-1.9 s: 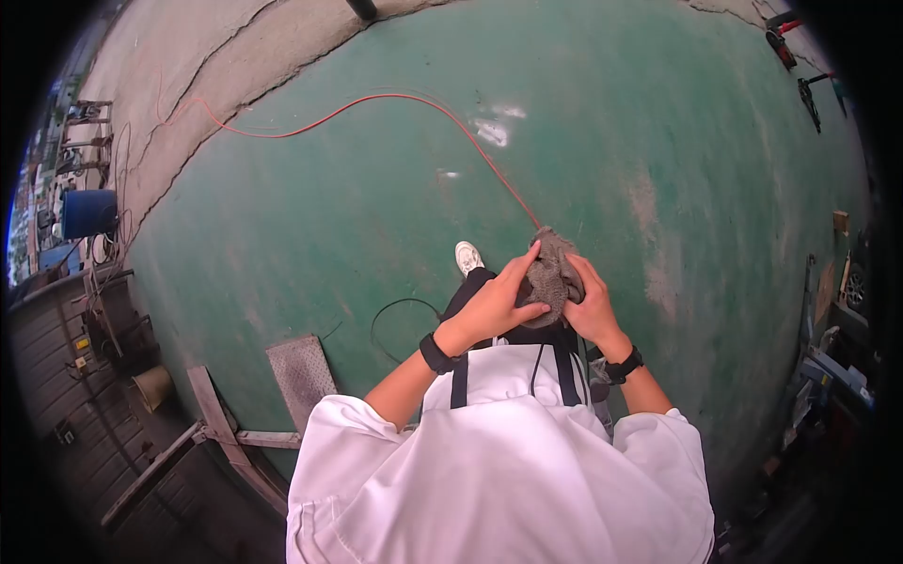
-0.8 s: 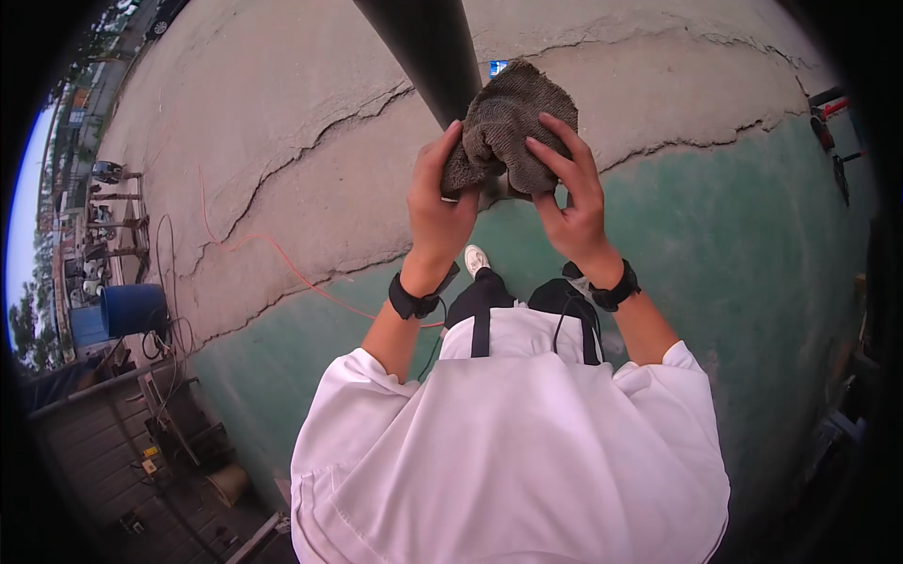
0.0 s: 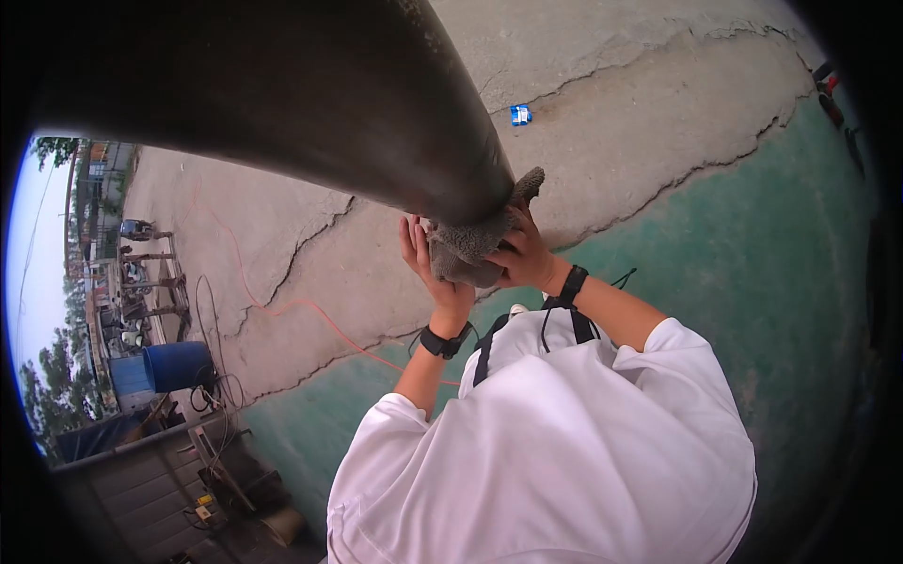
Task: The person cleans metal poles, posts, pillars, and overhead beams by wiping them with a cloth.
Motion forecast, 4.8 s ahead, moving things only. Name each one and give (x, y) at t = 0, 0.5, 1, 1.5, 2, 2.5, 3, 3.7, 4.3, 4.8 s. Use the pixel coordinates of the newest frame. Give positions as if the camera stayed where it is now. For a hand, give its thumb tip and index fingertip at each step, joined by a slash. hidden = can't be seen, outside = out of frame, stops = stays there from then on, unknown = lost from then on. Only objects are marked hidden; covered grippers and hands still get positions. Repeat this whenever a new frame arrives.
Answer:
gray cleaning cloth: (473, 240) (511, 136) (528, 207) (539, 144) (476, 233) (386, 159) (429, 190) (430, 134) (515, 143) (508, 155)
left hand: (464, 246)/(422, 226) (547, 206)/(573, 190) (528, 282)/(549, 274) (527, 249)/(542, 250) (457, 270)/(441, 254) (396, 194)/(379, 138) (447, 215)/(441, 183) (560, 201)/(518, 146) (564, 213)/(583, 182) (552, 215)/(571, 187)
right hand: (478, 271)/(475, 257) (509, 151)/(494, 111) (541, 228)/(525, 183) (505, 191)/(504, 163) (452, 267)/(513, 217) (345, 215)/(325, 163) (407, 262)/(388, 220) (487, 150)/(493, 70) (522, 143)/(506, 129) (514, 155)/(511, 152)

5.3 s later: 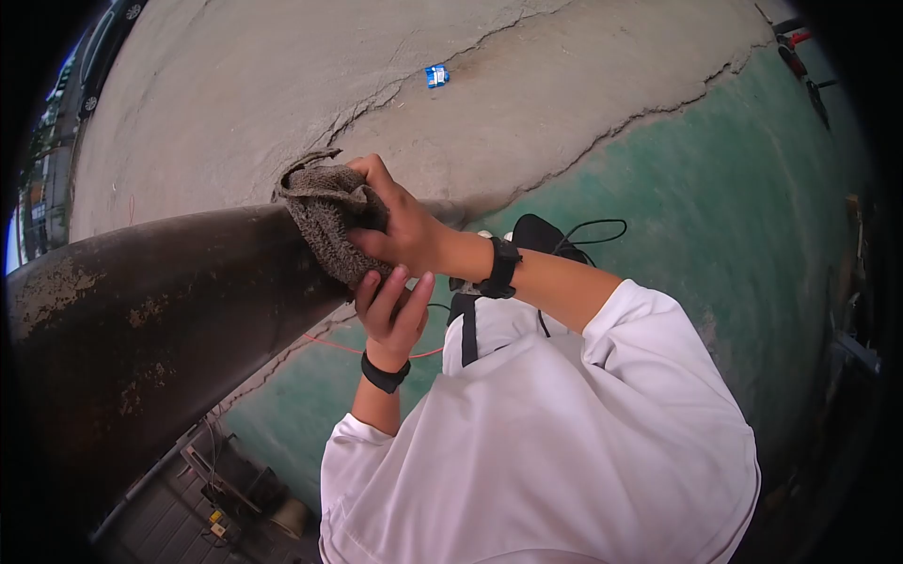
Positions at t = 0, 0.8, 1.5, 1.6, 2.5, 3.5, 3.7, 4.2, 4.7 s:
gray cleaning cloth: (333, 216) (678, 59) hidden hidden hidden hidden hidden hidden hidden
left hand: (402, 290)/(426, 281) (682, 84)/(693, 55) unknown
right hand: (339, 239)/(346, 182) (681, 58)/(669, 56) unknown

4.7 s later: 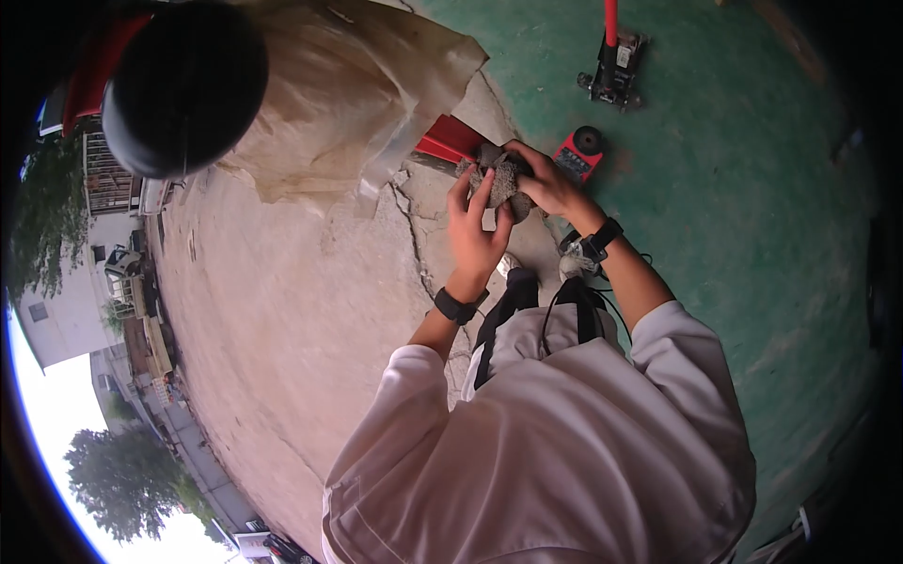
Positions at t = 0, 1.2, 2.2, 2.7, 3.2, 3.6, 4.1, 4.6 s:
gray cleaning cloth: (497, 180) (511, 175) (413, 174) (457, 159) (298, 152) (352, 129) (327, 112) (378, 145)
left hand: (501, 206)/(490, 171) (516, 203)/(509, 155) (420, 221)/(393, 169) (461, 166)/(461, 149) (323, 172)/(285, 153) (379, 155)/(358, 133) (326, 145)/(297, 133) (388, 172)/(383, 147)
right hand: (507, 179)/(500, 162) (509, 168)/(495, 133) (432, 199)/(411, 161) (447, 186)/(439, 147) (310, 171)/(292, 126) (355, 164)/(354, 118) (361, 162)/(365, 113) (383, 173)/(399, 129)

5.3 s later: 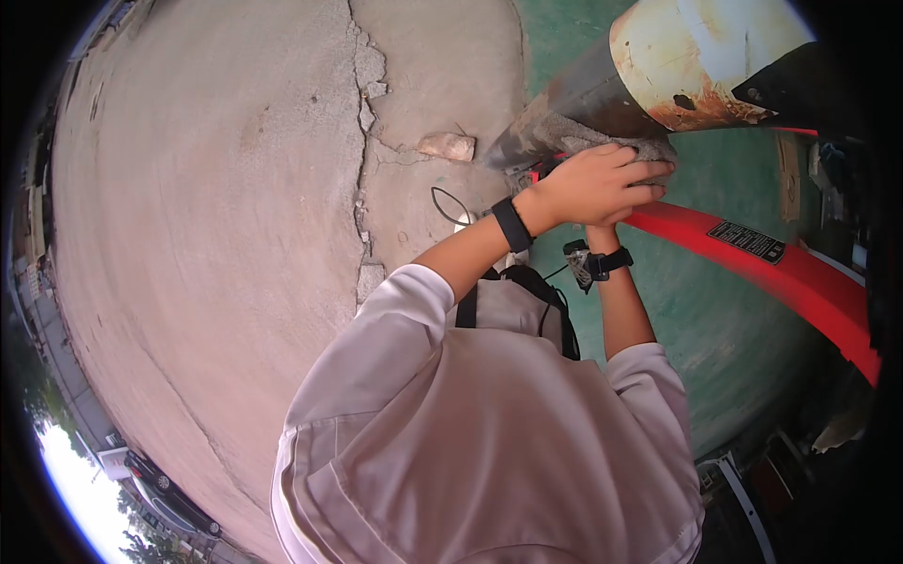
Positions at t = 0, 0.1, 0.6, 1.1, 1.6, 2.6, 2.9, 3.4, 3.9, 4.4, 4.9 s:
gray cleaning cloth: (624, 149) (592, 148) (655, 148) (583, 135) (648, 156) (596, 151) (653, 128) (552, 110) (633, 107) (630, 122) (558, 127)
left hand: (626, 202)/(661, 195) (590, 202)/(625, 187) (651, 206)/(684, 191) (571, 205)/(586, 160) (658, 218)/(692, 198) (565, 157)/(580, 145) (601, 127)/(595, 49) (533, 121)/(536, 94) (593, 132)/(600, 78) (604, 160)/(628, 116) (523, 135)/(552, 124)

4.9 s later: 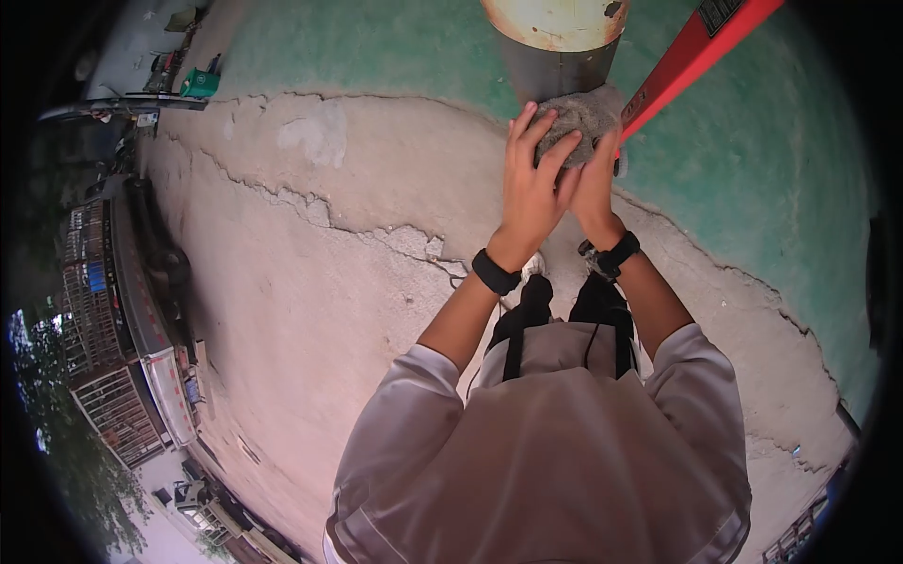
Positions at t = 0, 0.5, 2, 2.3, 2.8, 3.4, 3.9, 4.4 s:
gray cleaning cloth: (576, 127) (595, 91) (205, 115) (172, 139) (147, 133) (133, 125) (124, 109) (130, 104)
left hand: (571, 163)/(576, 133) (597, 125)/(610, 110) (200, 123)/(196, 119) (169, 138)/(172, 145) (146, 133)/(147, 134) (133, 124)/(129, 129) (125, 110)/(120, 113) (131, 108)/(127, 108)
right hand: (552, 144)/(595, 104) (617, 96)/(615, 68) (211, 120)/(213, 108) (174, 139)/(171, 135) (150, 134)/(147, 131) (137, 122)/(133, 123) (128, 106)/(124, 108) (132, 107)/(130, 105)

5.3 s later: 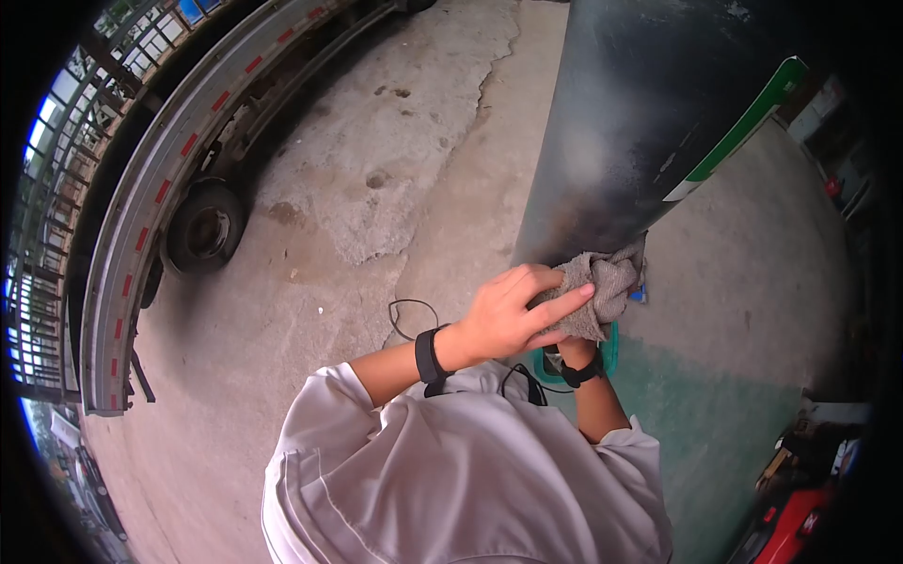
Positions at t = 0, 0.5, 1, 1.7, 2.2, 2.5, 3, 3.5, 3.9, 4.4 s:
gray cleaning cloth: (593, 290) (592, 295) (635, 286) (525, 282) (604, 276) (545, 289) (579, 260) (563, 301) (611, 268) (560, 398)
left hand: (571, 337)/(591, 291) (572, 338)/(605, 302) (591, 338)/(610, 295) (499, 292)/(497, 252) (542, 281)/(556, 228) (512, 297)/(523, 260) (536, 270)/(539, 215) (531, 327)/(543, 285) (593, 318)/(610, 291) (558, 413)/(553, 385)
right hand: (540, 308)/(567, 282) (532, 319)/(545, 291) (577, 285)/(576, 263) (509, 293)/(511, 282) (549, 285)/(558, 272) (511, 296)/(527, 281) (532, 266)/(551, 265) (534, 317)/(585, 294) (588, 279)/(586, 257) (558, 410)/(564, 394)

